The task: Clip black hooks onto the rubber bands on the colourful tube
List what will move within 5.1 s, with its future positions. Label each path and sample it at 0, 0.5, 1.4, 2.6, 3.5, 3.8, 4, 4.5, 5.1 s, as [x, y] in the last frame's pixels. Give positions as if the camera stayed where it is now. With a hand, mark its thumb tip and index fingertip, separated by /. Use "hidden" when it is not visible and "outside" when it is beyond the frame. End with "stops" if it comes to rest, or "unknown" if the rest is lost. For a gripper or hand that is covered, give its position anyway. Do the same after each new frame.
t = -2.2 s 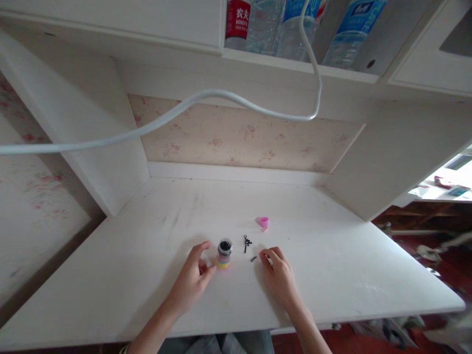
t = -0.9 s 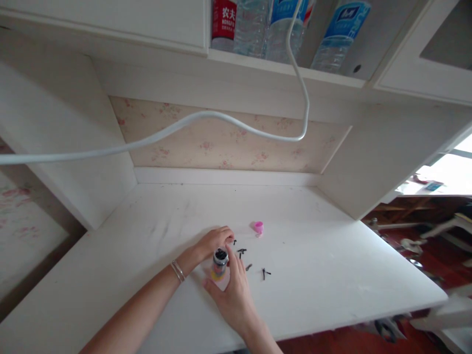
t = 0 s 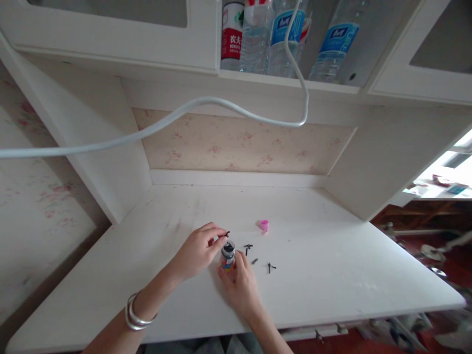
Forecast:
left hand: [225, 236]/[230, 236] [232, 244]/[236, 239] [230, 265]/[226, 252] [228, 272]/[226, 258] stops
right hand: [224, 269]/[227, 252] [226, 269]/[227, 251] [263, 273]/[273, 257] [228, 243]/[228, 242] [224, 266]/[225, 255] [232, 259]/[228, 249] [228, 267]/[225, 249] [233, 262]/[226, 256] [263, 268]/[254, 257]

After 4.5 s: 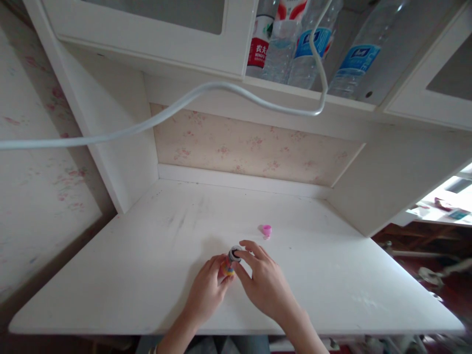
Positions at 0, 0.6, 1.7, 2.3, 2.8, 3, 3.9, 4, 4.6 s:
small black rubber band: [255, 266] [255, 266] [254, 246] hidden hidden hidden hidden hidden hidden
right hand: [239, 264]/[231, 257] [264, 274]/[256, 262] [257, 248]/[252, 245] [262, 248]/[256, 249] [252, 251]/[245, 251] [249, 254]/[242, 252] [242, 253]/[235, 264] [240, 251]/[234, 262] [248, 258]/[237, 255]

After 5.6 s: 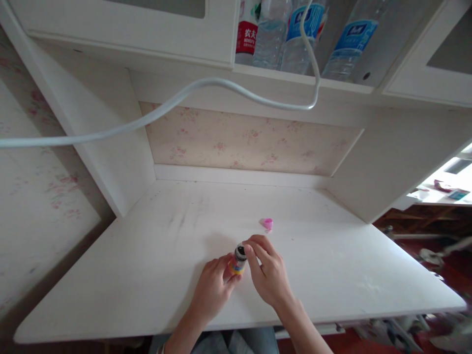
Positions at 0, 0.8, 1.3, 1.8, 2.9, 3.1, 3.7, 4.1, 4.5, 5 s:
clear tube of colourful rubber bands: [239, 262] [243, 262] [257, 257] [263, 258] [259, 261] [259, 261] [247, 257] stops
left hand: [237, 276]/[236, 258] [231, 280]/[238, 256] [227, 269]/[239, 255] [251, 256]/[257, 256] [243, 248]/[245, 253] [241, 243]/[244, 246] [238, 232]/[239, 231] [241, 237]/[241, 234] [237, 236]/[241, 235] [238, 238]/[246, 237]
right hand: [249, 249]/[242, 249] [240, 274]/[239, 258] [255, 268]/[252, 254] [264, 267]/[257, 253] [261, 268]/[254, 255] [260, 268]/[253, 258] [245, 269]/[243, 256] stops

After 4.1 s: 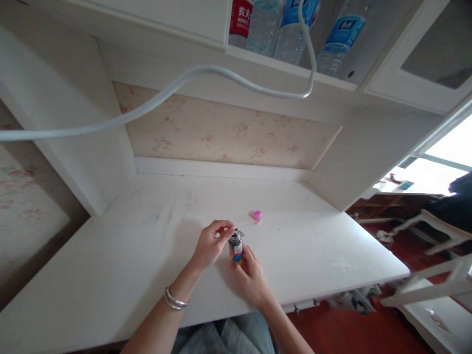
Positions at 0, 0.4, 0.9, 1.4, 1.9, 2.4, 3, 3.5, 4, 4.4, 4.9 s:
clear tube of colourful rubber bands: [237, 250] [237, 249] [238, 249] [237, 250] [237, 252] [231, 242] [220, 223] [225, 229] [226, 230] [225, 231] [225, 237]
black rubber band loop: [240, 233] [240, 233] [240, 233] [240, 233] [240, 233] [240, 233] [241, 232] [235, 213] [235, 219] hidden hidden
left hand: [232, 229]/[232, 226] [229, 229]/[233, 228] [230, 230]/[237, 229] [230, 231]/[238, 231] [233, 235]/[240, 233] [227, 226]/[231, 219] [229, 224]/[225, 213] [235, 231]/[232, 218] [236, 232]/[232, 219] [231, 223]/[231, 219] [229, 222]/[233, 227]
right hand: [236, 262]/[233, 245] [236, 262]/[233, 245] [236, 262]/[234, 246] [237, 262]/[233, 248] [236, 262]/[233, 246] [227, 254]/[228, 240] [240, 236]/[235, 235] [239, 214]/[239, 209] [241, 216]/[237, 215] [253, 219]/[262, 210] [248, 217]/[250, 207]

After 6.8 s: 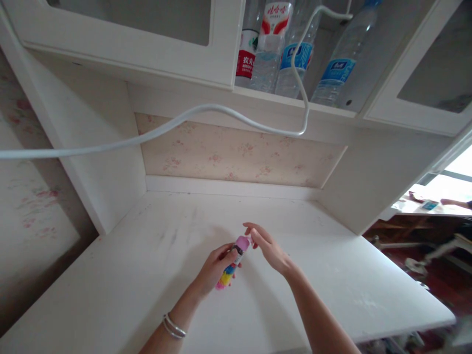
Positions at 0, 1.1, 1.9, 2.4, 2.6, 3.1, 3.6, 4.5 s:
clear tube of colourful rubber bands: [230, 268] [232, 271] [225, 275] [232, 268] [233, 263] [228, 252] [268, 218] hidden
pink cap: [243, 243] [245, 247] [237, 250] [238, 239] [238, 236] [239, 228] [271, 206] hidden
left hand: [238, 250]/[240, 247] [240, 253]/[244, 253] [229, 243]/[239, 269] [235, 249]/[238, 265] [234, 247]/[236, 261] [220, 236]/[236, 252] [236, 249]/[235, 255] [238, 258]/[238, 265]
right hand: [247, 237]/[242, 229] [249, 239]/[240, 233] [237, 238]/[235, 251] [241, 236]/[244, 248] [242, 229]/[245, 244] [229, 247]/[226, 247] [265, 218]/[267, 217] unknown

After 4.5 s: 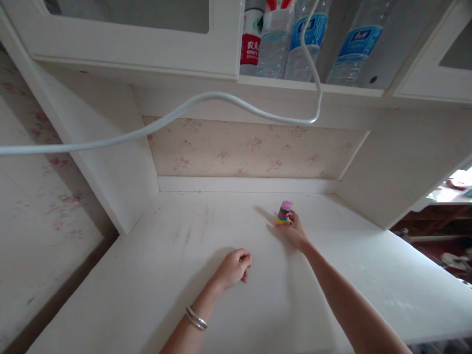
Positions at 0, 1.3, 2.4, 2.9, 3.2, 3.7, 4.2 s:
left hand: [253, 256]/[253, 262] [242, 263]/[244, 264] stops

